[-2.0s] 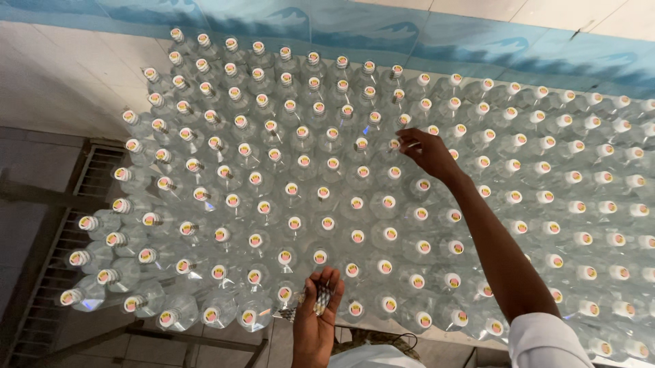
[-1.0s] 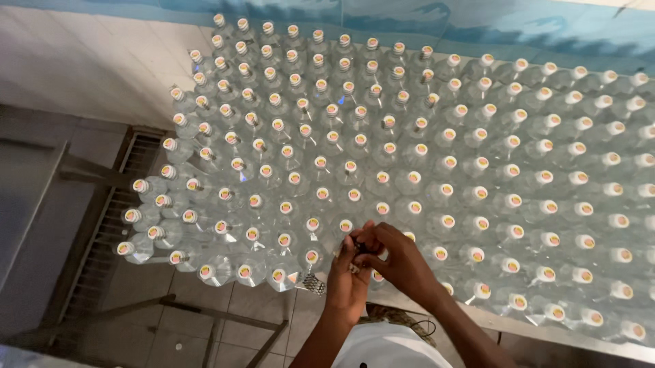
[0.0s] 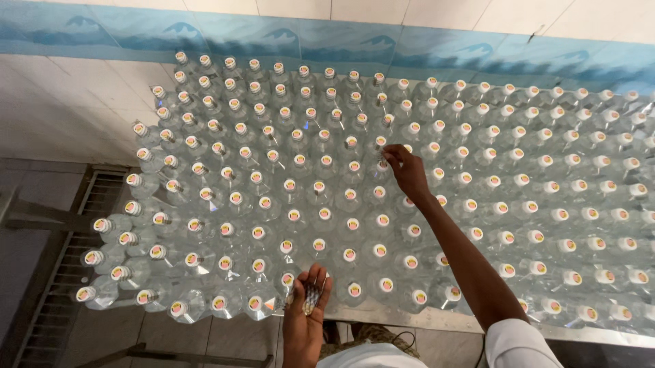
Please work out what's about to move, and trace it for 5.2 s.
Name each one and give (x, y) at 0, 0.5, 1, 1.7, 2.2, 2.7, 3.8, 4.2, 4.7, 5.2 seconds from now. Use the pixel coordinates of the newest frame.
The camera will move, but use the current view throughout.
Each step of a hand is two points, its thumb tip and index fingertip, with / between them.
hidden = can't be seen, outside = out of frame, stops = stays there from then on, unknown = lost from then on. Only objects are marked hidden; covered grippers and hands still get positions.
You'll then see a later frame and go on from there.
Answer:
shiny silver holographic sticker sheet: (310, 297) (315, 293) (317, 291) (340, 289) (328, 289) (323, 287) (329, 287) (328, 287) (336, 273) (340, 290)
left hand: (296, 284)/(307, 277) (300, 277)/(312, 271) (303, 275)/(314, 268) (326, 272)/(339, 264) (314, 274)/(326, 266) (308, 272)/(320, 266) (314, 271)/(326, 267) (314, 272)/(326, 266) (324, 261)/(335, 248) (328, 272)/(340, 268)
right hand: (386, 154)/(384, 151) (389, 165)/(386, 161) (393, 173)/(388, 152) (348, 278)/(345, 267) (381, 214)/(375, 210) (382, 184)/(380, 178) (380, 202)/(376, 189) (380, 203)/(377, 189) (353, 264)/(357, 249) (355, 279)/(347, 267)

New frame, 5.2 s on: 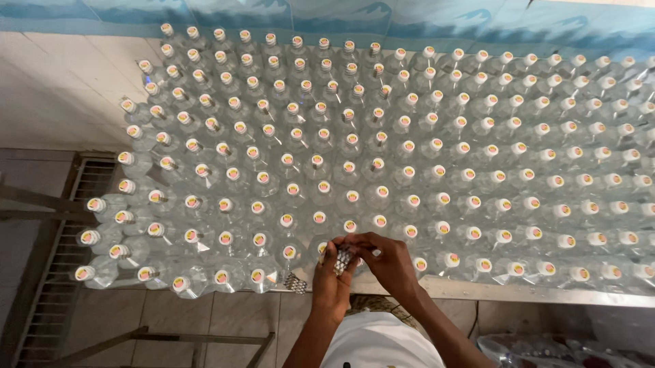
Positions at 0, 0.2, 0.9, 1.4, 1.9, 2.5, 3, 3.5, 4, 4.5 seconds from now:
shiny silver holographic sticker sheet: (342, 262) (338, 261) (325, 263) (330, 261) (337, 256) (341, 270) (331, 269) (331, 269) (331, 266) (337, 264)
left hand: (330, 245)/(341, 241) (324, 247)/(335, 243) (311, 249)/(323, 245) (316, 247)/(329, 243) (325, 243)/(338, 234) (328, 254)/(342, 250) (318, 256)/(331, 252) (319, 254)/(331, 250) (318, 252)/(330, 248) (322, 249)/(336, 243)
right hand: (357, 249)/(348, 238) (367, 234)/(362, 231) (388, 188)/(383, 183) (387, 199)/(382, 188) (346, 250)/(353, 238) (353, 261)/(350, 252) (379, 211)/(379, 206) (385, 221)/(383, 220) (383, 229)/(379, 217) (358, 250)/(360, 234)

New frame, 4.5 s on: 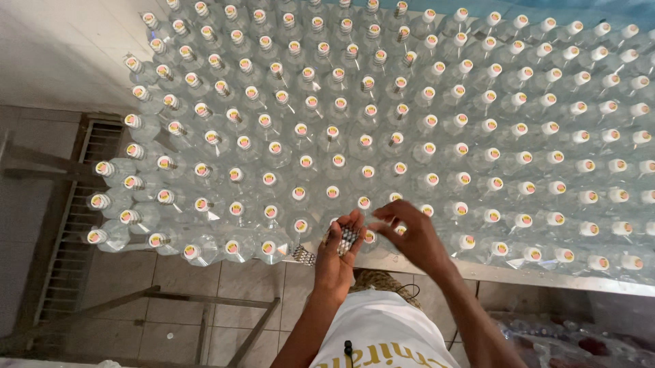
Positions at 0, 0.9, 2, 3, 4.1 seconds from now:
shiny silver holographic sticker sheet: (347, 240) (341, 246) (354, 248) (425, 226) (382, 261)
left hand: (333, 224)/(347, 219) (328, 229)/(343, 225) (342, 230)/(357, 227) (411, 210)/(420, 206) (362, 250)/(371, 243)
right hand: (370, 228)/(373, 211) (402, 222)/(399, 213) (398, 243)/(399, 225) (456, 198)/(447, 191) (429, 13)/(423, 7)

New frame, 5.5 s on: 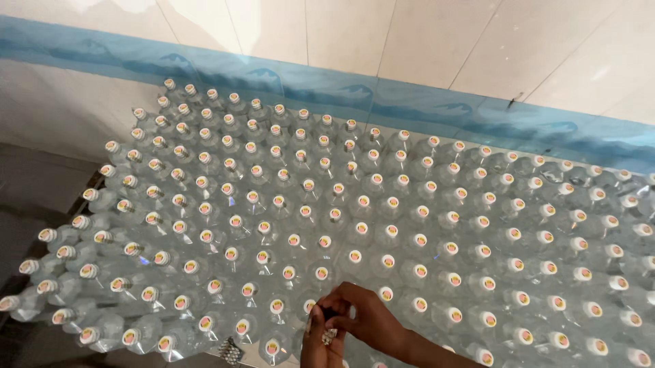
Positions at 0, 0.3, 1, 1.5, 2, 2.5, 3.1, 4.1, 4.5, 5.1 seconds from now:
shiny silver holographic sticker sheet: (329, 332) (326, 341) (304, 347) (311, 344) (310, 313) (321, 316) (316, 335) (317, 326) (321, 326) (312, 336)
left hand: (314, 308)/(330, 295) (313, 316)/(328, 305) (285, 330)/(302, 325) (296, 325)/(309, 319) (293, 299)/(314, 280) (306, 300)/(318, 291) (300, 316)/(314, 308) (302, 304)/(316, 294) (304, 309)/(318, 300) (295, 318)/(310, 308)
right hand: (326, 323)/(322, 306) (327, 325)/(318, 318) (375, 141)/(372, 139) (368, 161)/(371, 150) (307, 320)/(314, 297) (328, 295)/(319, 286) (376, 173)/(373, 171) (318, 318)/(309, 300) (326, 308)/(321, 297) (364, 189)/(360, 184)

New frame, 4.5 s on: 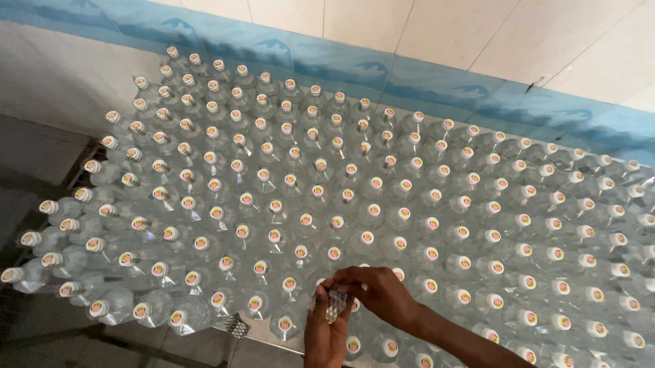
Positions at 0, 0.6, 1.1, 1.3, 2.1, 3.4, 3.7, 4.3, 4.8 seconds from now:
shiny silver holographic sticker sheet: (334, 306) (325, 315) (325, 313) (324, 315) (327, 303) (313, 314) stops
left hand: (318, 289)/(330, 280) (308, 297)/(322, 288) (309, 296)/(324, 287) (310, 298)/(322, 290) (314, 285)/(327, 275) (297, 298)/(313, 290) (300, 297)/(316, 289) (300, 297)/(316, 287) (297, 302)/(312, 294)
right hand: (342, 288)/(336, 278) (379, 172)/(375, 166) (377, 188)/(376, 165) (374, 187)/(375, 169) (339, 289)/(343, 273) (376, 205)/(373, 207) (375, 213)/(374, 205) (372, 216)/(375, 201) (372, 214)/(366, 203)

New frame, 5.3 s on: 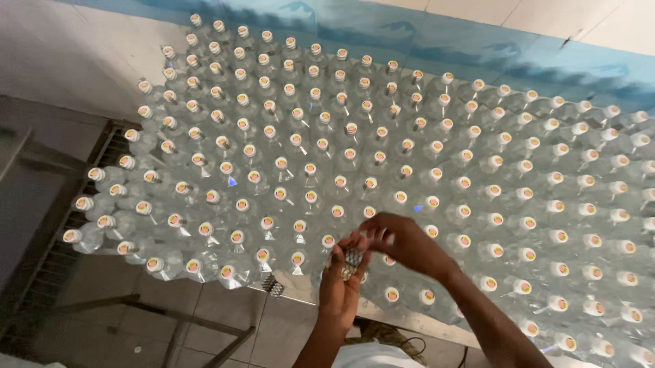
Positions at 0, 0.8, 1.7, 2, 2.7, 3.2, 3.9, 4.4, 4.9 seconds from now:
shiny silver holographic sticker sheet: (351, 263) (351, 273) (343, 284) (343, 284) (344, 288) (351, 288) (347, 291) (335, 294) (337, 292)
left hand: (336, 251)/(349, 240) (337, 258)/(348, 253) (328, 267)/(340, 264) (329, 268)/(340, 266) (331, 270)/(343, 267) (344, 268)/(359, 257) (333, 274)/(347, 270) (323, 277)/(334, 274) (324, 275)/(337, 272)
right hand: (363, 243)/(360, 234) (402, 197)/(402, 193) (405, 200)/(400, 190) (405, 200)/(402, 192) (398, 208)/(397, 182) (360, 283)/(355, 267) (401, 219)/(401, 216) (405, 216)/(400, 213) (406, 222)/(401, 221)

